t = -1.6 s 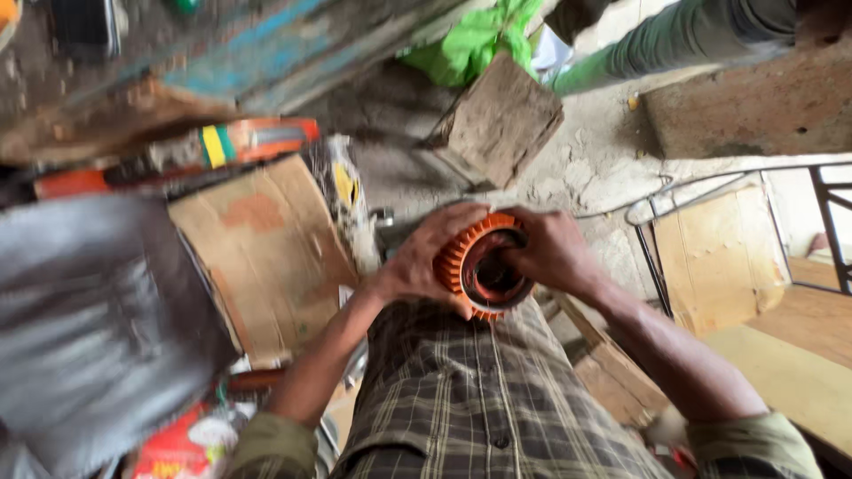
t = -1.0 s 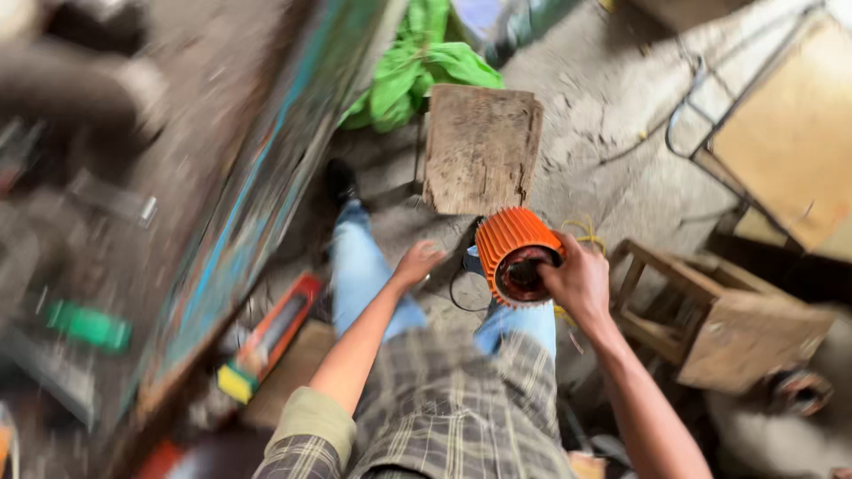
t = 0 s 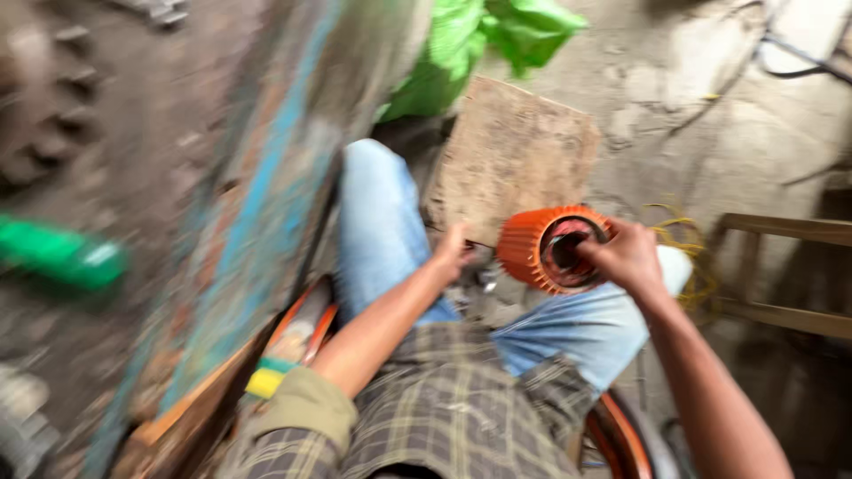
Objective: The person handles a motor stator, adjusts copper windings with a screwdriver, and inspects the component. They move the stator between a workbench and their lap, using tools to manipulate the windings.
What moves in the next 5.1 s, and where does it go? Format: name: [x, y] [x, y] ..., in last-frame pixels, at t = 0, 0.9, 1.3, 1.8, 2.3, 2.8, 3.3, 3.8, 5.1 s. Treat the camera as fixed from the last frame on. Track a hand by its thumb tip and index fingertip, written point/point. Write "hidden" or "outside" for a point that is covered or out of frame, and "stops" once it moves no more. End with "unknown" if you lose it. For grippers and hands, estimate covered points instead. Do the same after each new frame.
orange finned motor stator with copper windings: [556, 249] [473, 225] stops
small wooden stool: [513, 162] [477, 179] stops
green-handled screwdriver: [53, 250] [53, 250] [18, 244] [237, 18] [157, 44] [73, 71] stops
left hand: [471, 216]/[477, 223] [98, 436]/outside [41, 454]/outside outside [9, 460]/outside outside outside outside [148, 408]/[94, 394]
right hand: [581, 243]/[589, 221] [324, 256]/[300, 203] [110, 264]/[64, 233] [223, 44]/[208, 20] unknown

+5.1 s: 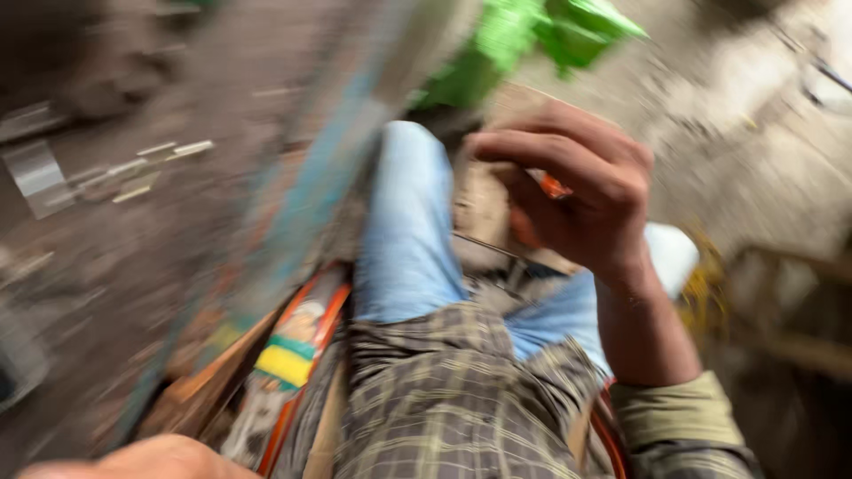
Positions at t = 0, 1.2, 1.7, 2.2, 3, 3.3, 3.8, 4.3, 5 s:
orange finned motor stator with copper windings: [546, 200] [572, 213] [591, 186] [604, 184] [558, 216] [556, 201] stops
green-handled screwdriver: outside outside outside outside [631, 327] [615, 324] [623, 262] [613, 243] [612, 234]
left hand: [199, 347]/[146, 324] [556, 190]/[553, 182] [485, 211]/[482, 192] [516, 244]/[535, 181] [529, 253]/[568, 161] [564, 249]/[523, 171] [563, 248]/[546, 162] stops
right hand: [501, 167]/[495, 146] [655, 227]/[665, 219] unknown

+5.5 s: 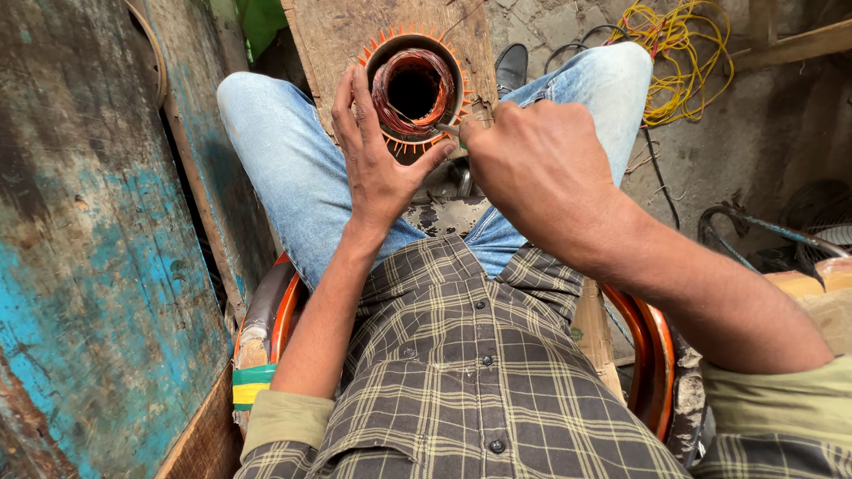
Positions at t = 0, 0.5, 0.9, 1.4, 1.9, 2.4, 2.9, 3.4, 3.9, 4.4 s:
orange finned motor stator with copper windings: [413, 90] [414, 92] [415, 93] [413, 93] [424, 88] stops
green-handled screwdriver: [453, 130] [463, 140] [469, 147] [472, 154] [492, 153] [500, 156] [490, 156] [482, 154] [471, 152] [464, 152]
left hand: [458, 148]/[360, 70] [448, 150]/[368, 60] [448, 151]/[368, 60] [448, 153]/[370, 62] [418, 118]/[406, 95] [426, 133]/[421, 113] [421, 131]/[417, 118] [414, 127]/[407, 120] [414, 126]/[410, 119] [421, 129]/[413, 121]
right hand: [488, 152]/[487, 131] [484, 157]/[485, 137] [481, 171]/[483, 138] [481, 180]/[484, 146] [506, 178]/[503, 147] [511, 181]/[510, 149] [502, 182]/[501, 151] [490, 174]/[493, 147] [484, 171]/[483, 140] [479, 172]/[481, 141]

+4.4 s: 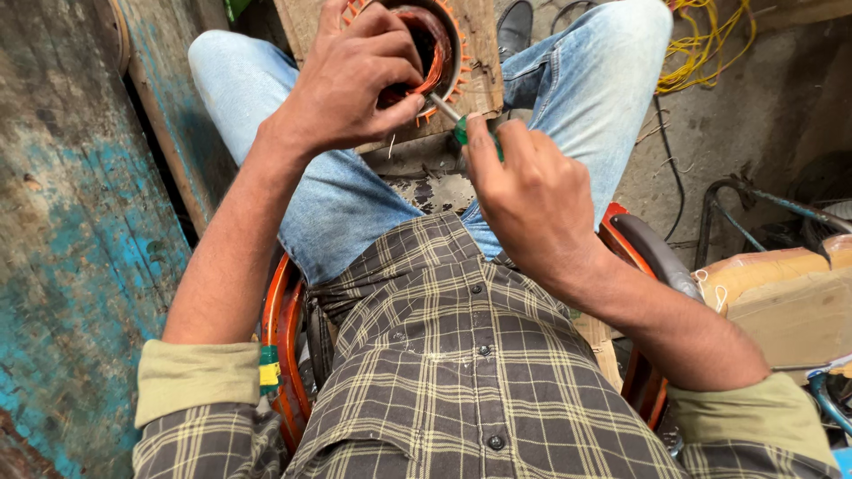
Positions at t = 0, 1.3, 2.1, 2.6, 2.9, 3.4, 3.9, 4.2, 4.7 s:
orange finned motor stator with copper windings: [418, 53] [427, 56] [424, 52] [413, 51] [407, 69] [419, 55] stops
green-handled screwdriver: [459, 125] [507, 138] [504, 119] [460, 97] [455, 94] [447, 89] [481, 107] [475, 110] [465, 116]
left hand: [414, 98]/[405, 90] [400, 91]/[394, 84] [406, 89]/[413, 83] [399, 90]/[412, 69] [409, 83]/[411, 64] [409, 84]/[423, 56] [412, 85]/[411, 63] [412, 91]/[410, 68] [411, 89]/[406, 71]
right hand: [476, 148]/[478, 113] [512, 157]/[522, 131] [518, 145]/[523, 118] [503, 116]/[502, 105] [454, 60]/[441, 48] [481, 105]/[486, 94] [483, 114]/[494, 107] [463, 85]/[470, 78] [480, 130]/[485, 127]

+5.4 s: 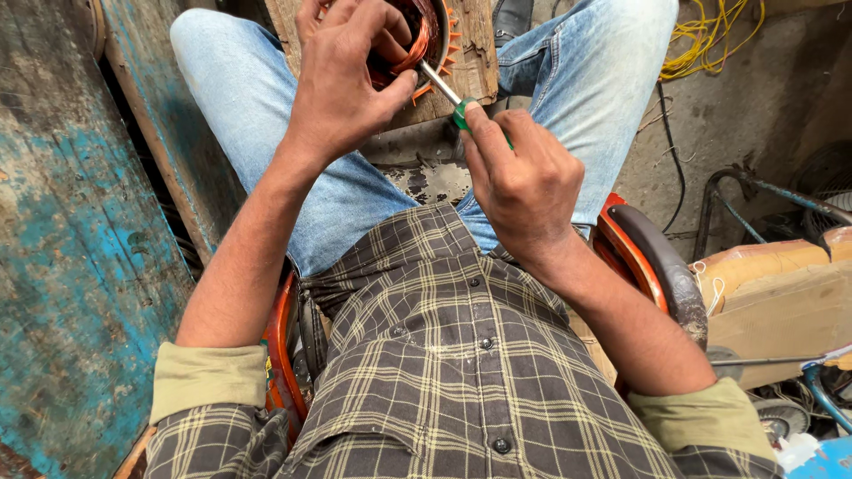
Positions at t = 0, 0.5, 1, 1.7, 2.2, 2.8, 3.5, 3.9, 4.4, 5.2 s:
orange finned motor stator with copper windings: [407, 35] [407, 33] [410, 34] [392, 26] [383, 19] [385, 25] [391, 28] [394, 36] [397, 42] [393, 65]
green-handled screwdriver: [461, 109] [434, 70] [520, 121] [537, 136] [574, 53] [517, 44] outside outside outside [556, 67]
left hand: [405, 67]/[402, 44] [407, 71]/[400, 34] [415, 60]/[412, 44] [420, 82]/[421, 44] [387, 44]/outside [376, 29]/[364, 19] [375, 37]/[361, 36] [394, 55]/[320, 13] [378, 57]/outside [404, 46]/outside
right hand: [467, 126]/[471, 102] [481, 78]/[480, 65] [515, 142]/[533, 110] [536, 152]/[557, 123] [571, 80]/[608, 28] [518, 62]/[538, 9] [519, 12]/outside outside outside [538, 98]/[553, 39]

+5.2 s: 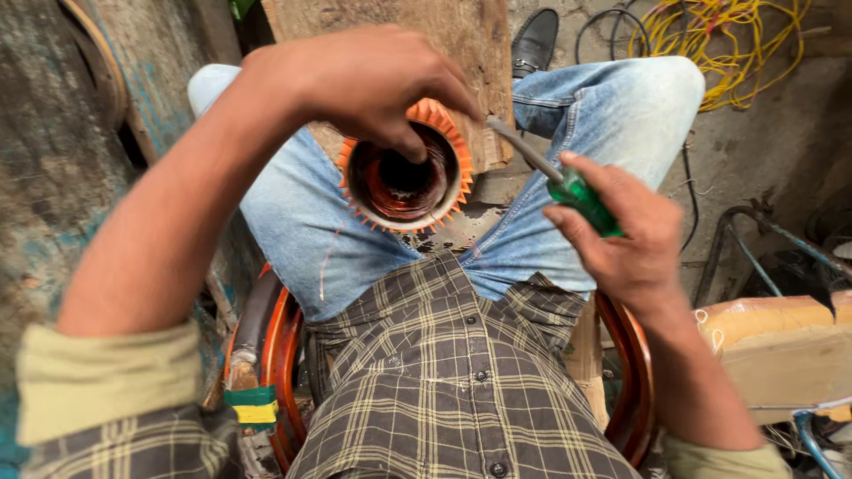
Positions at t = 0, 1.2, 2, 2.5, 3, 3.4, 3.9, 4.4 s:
green-handled screwdriver: [566, 186] [491, 190] [508, 190] [476, 184] [455, 179] [476, 194] [451, 194] [436, 203]
left hand: [417, 148]/[478, 107] [449, 192]/[429, 167] [448, 181]/[426, 172] [449, 183]/[428, 166] [449, 224]/[388, 150] [456, 238]/[343, 139] [448, 236]/[354, 129] [450, 236]/[359, 128]
right hand: [546, 210]/[566, 161] [524, 212]/[503, 171] [520, 212]/[513, 180] [506, 203]/[501, 181] [496, 204]/[471, 178] [458, 211]/[463, 193] [422, 201]/[472, 202] [388, 192]/[433, 188]

